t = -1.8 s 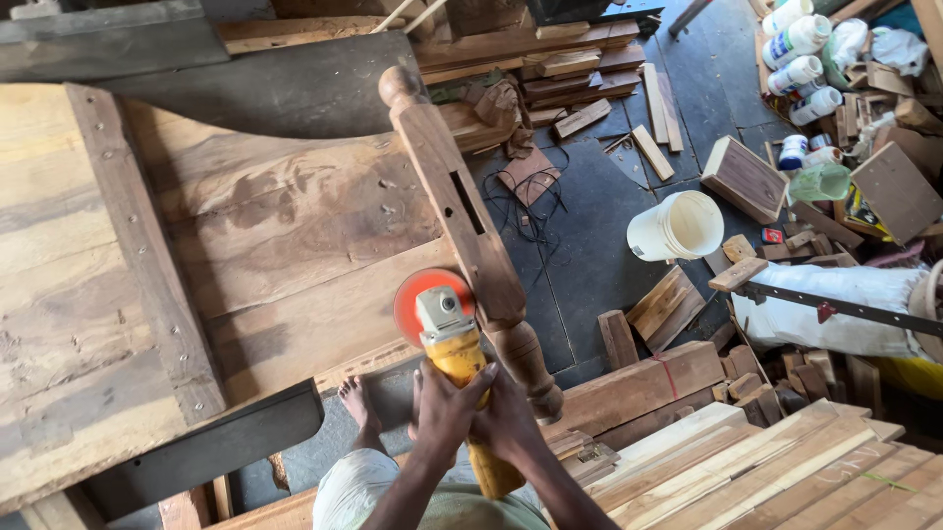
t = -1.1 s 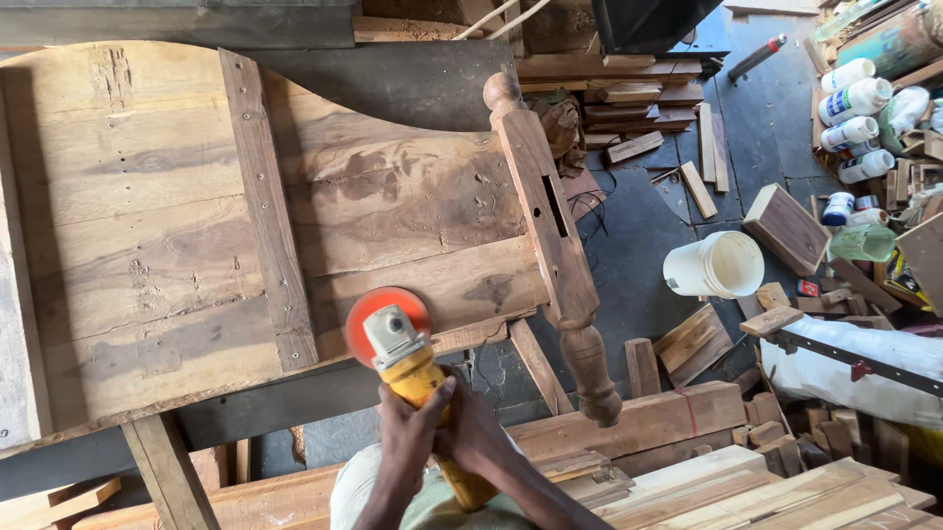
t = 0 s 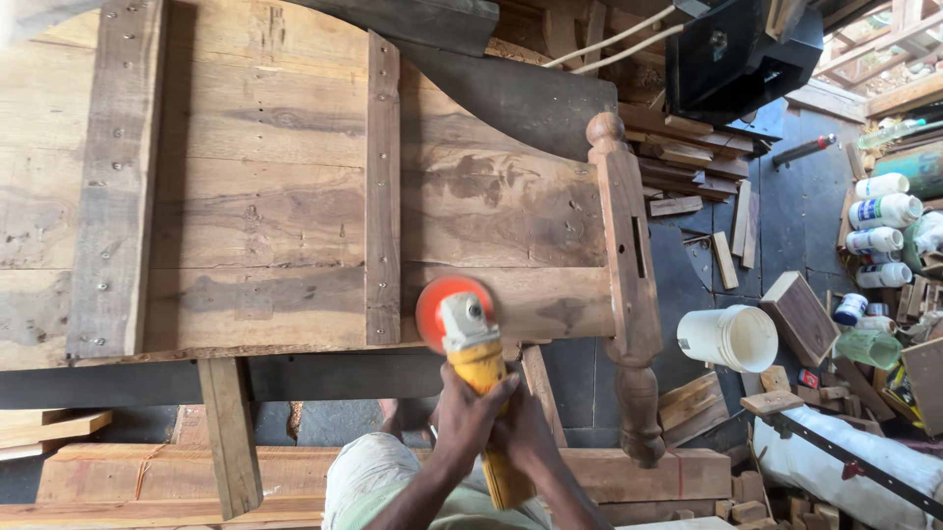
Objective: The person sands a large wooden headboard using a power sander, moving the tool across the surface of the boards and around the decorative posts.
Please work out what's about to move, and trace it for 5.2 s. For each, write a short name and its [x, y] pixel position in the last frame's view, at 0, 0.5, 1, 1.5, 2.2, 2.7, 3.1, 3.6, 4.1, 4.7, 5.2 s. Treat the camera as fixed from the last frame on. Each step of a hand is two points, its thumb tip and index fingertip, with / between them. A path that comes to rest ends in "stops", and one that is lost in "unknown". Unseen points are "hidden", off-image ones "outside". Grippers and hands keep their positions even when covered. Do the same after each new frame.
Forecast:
yellow power sander with orange disc: [477, 368] [470, 379] [469, 272] [510, 226] [515, 231] [515, 227] [483, 233] [558, 239] [470, 216] [523, 223] [505, 206]
left hand: [513, 377]/[473, 364] [506, 386]/[467, 379] [500, 275]/[468, 274] [535, 229]/[503, 227] [546, 231]/[513, 232] [541, 231]/[508, 230] [515, 232]/[489, 236] [580, 246]/[546, 238] [502, 219]/[473, 223] [549, 230]/[517, 225] [537, 208]/[525, 212]
right hand: [482, 413]/[494, 382] [482, 438]/[489, 396] [474, 318]/[485, 283] [498, 268]/[514, 253] [521, 276]/[529, 261] [515, 275]/[522, 260] [492, 267]/[495, 255] [552, 284]/[562, 267] [480, 251]/[485, 228] [517, 268]/[530, 254] [507, 244]/[515, 239]

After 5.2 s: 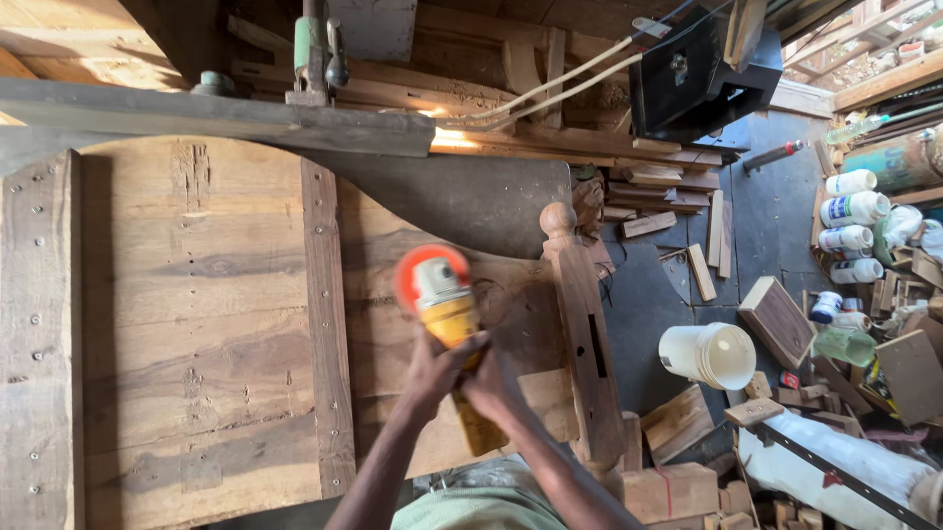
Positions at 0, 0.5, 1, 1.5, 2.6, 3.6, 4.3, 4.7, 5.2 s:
yellow power sander with orange disc: [449, 325] [436, 325] [490, 311] [427, 305] [435, 304] [413, 276] [423, 317] [517, 329] [474, 450]
left hand: [481, 336]/[471, 330] [466, 339]/[435, 327] [513, 332]/[490, 317] [456, 312]/[429, 308] [461, 301]/[430, 299] [445, 276]/[415, 276] [457, 324]/[433, 317] [545, 346]/[519, 333] [497, 483]/[464, 448]
right hand: [455, 366]/[464, 354] [443, 372]/[453, 347] [493, 350]/[497, 338] [431, 349]/[441, 322] [444, 344]/[451, 314] [426, 323]/[438, 292] [434, 365]/[445, 337] [509, 371]/[524, 348] [482, 495]/[494, 453]

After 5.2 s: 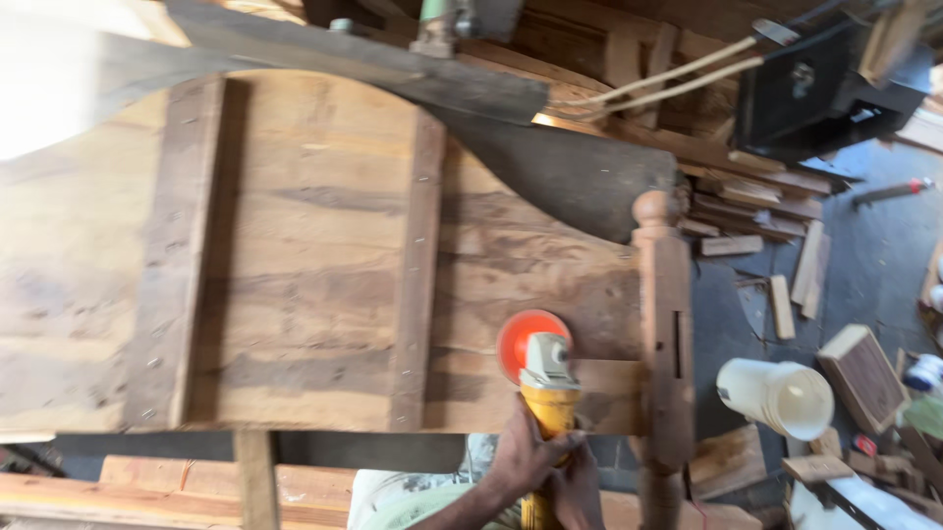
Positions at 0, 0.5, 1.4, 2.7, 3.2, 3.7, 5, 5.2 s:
yellow power sander with orange disc: [548, 409] [408, 413] [294, 394] [322, 406] [339, 377] [266, 361] [326, 379] [373, 384]
left hand: [578, 436]/[544, 401] [416, 459]/[383, 410] [308, 419]/[310, 402] [340, 429]/[320, 408] [362, 389]/[354, 378] [292, 372]/[297, 367] [336, 410]/[346, 399] [384, 412]/[384, 386]
right hand: [546, 457]/[561, 421] [419, 473]/[435, 428] [295, 445]/[326, 406] [324, 457]/[348, 420] [348, 421]/[366, 384] [288, 408]/[305, 366] [330, 429]/[359, 394] [361, 432]/[398, 398]

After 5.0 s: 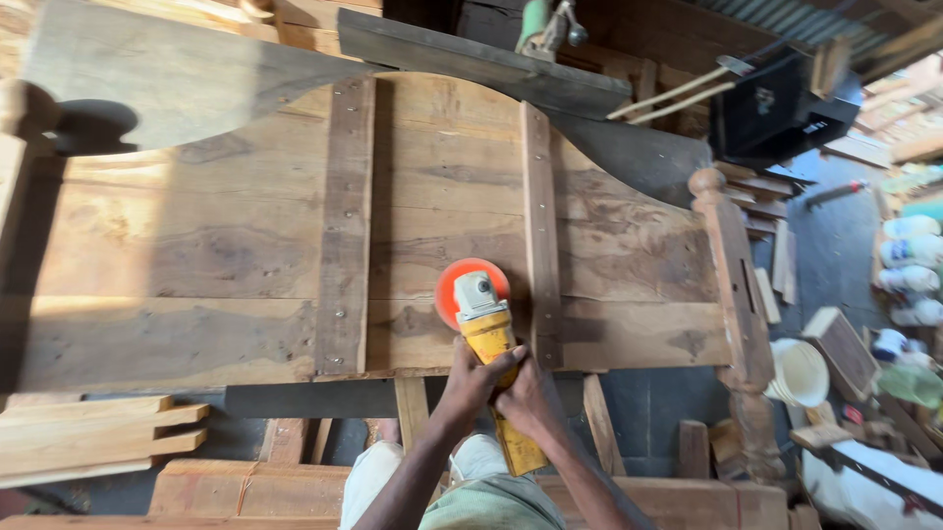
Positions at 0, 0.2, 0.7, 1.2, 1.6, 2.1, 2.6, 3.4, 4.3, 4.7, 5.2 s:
yellow power sander with orange disc: [488, 337] [523, 342] [474, 345] [466, 348] [486, 347] [430, 349] [495, 366] [523, 398] [504, 399] [487, 339] [489, 327]
left hand: [519, 352]/[517, 347] [552, 355]/[537, 340] [506, 359]/[483, 346] [498, 359]/[467, 346] [517, 362]/[503, 356] [461, 360]/[442, 347] [524, 382]/[495, 365] [551, 420]/[515, 403] [534, 416]/[504, 398] [519, 354]/[514, 351] [516, 340]/[499, 334]
right hand: [489, 385]/[503, 355] [513, 386]/[536, 358] [470, 398]/[495, 355] [459, 395]/[478, 360] [478, 400]/[504, 361] [429, 400]/[450, 360] [486, 413]/[505, 382] [515, 446]/[531, 416] [497, 451]/[518, 412] [478, 384]/[501, 358] [486, 374]/[502, 348]

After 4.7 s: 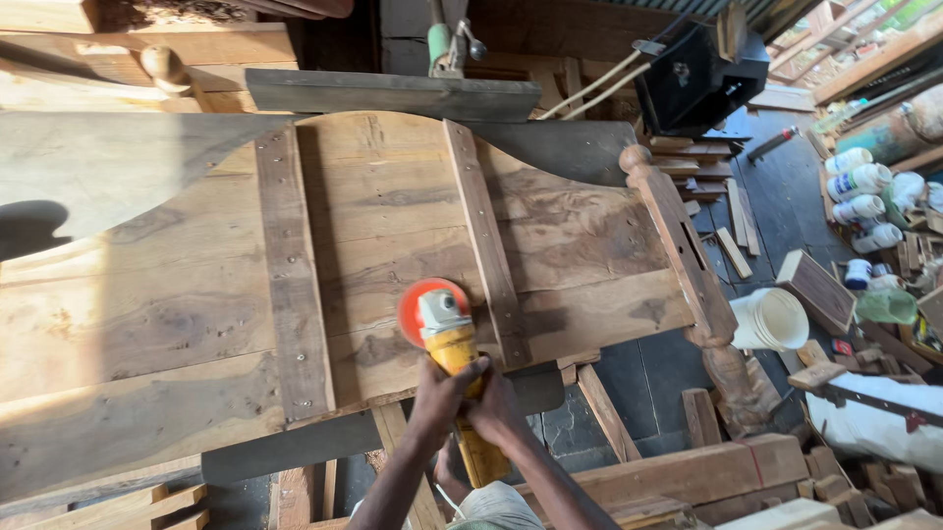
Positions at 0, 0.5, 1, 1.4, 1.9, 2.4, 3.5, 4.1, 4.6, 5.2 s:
yellow power sander with orange disc: [452, 353] [452, 341] [406, 315] [422, 326] [448, 353] [442, 356] [466, 331] [426, 369] [416, 238] [428, 300]
left hand: [483, 361]/[479, 360] [478, 349]/[462, 346] [430, 319]/[411, 320] [447, 327]/[427, 323] [472, 357]/[455, 346] [472, 355]/[457, 346] [493, 335]/[484, 330] [454, 356]/[423, 356] [435, 223]/[417, 232] [450, 281]/[421, 299]
right hand: [454, 400]/[472, 369] [460, 388]/[472, 359] [420, 360]/[428, 335] [429, 373]/[442, 344] [461, 403]/[471, 373] [462, 402]/[468, 369] [477, 378]/[486, 355] [456, 405]/[452, 378] [444, 270]/[437, 258] [476, 305]/[449, 283]

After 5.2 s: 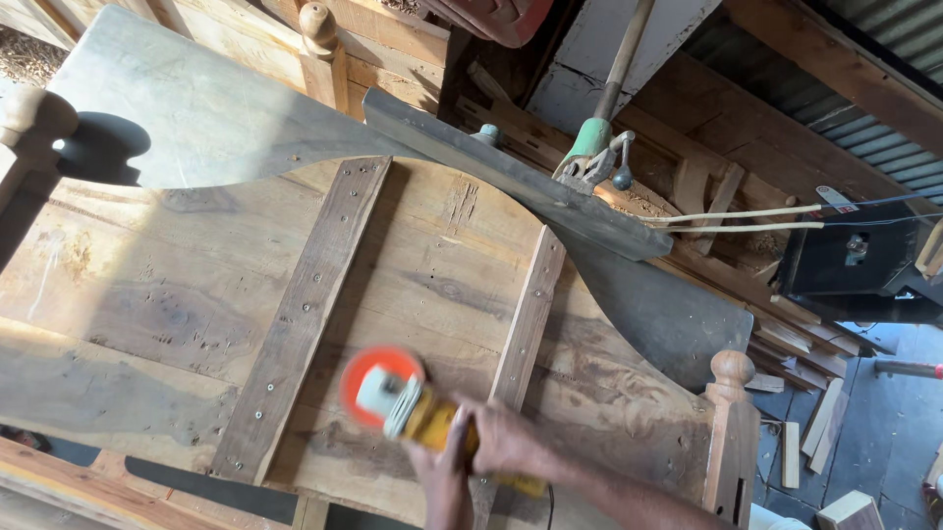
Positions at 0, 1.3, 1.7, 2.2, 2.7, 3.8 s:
yellow power sander with orange disc: [430, 420] [437, 330] [436, 318] [425, 376] [468, 308] outside
left hand: [460, 421]/[425, 409] [461, 325]/[430, 323] [459, 307]/[440, 299] [453, 367]/[428, 365] [498, 306]/[472, 301] outside/[374, 519]
right hand: [473, 457]/[463, 407] [479, 365]/[472, 336] [475, 345]/[481, 316] [473, 399]/[455, 365] [493, 349]/[500, 323] outside

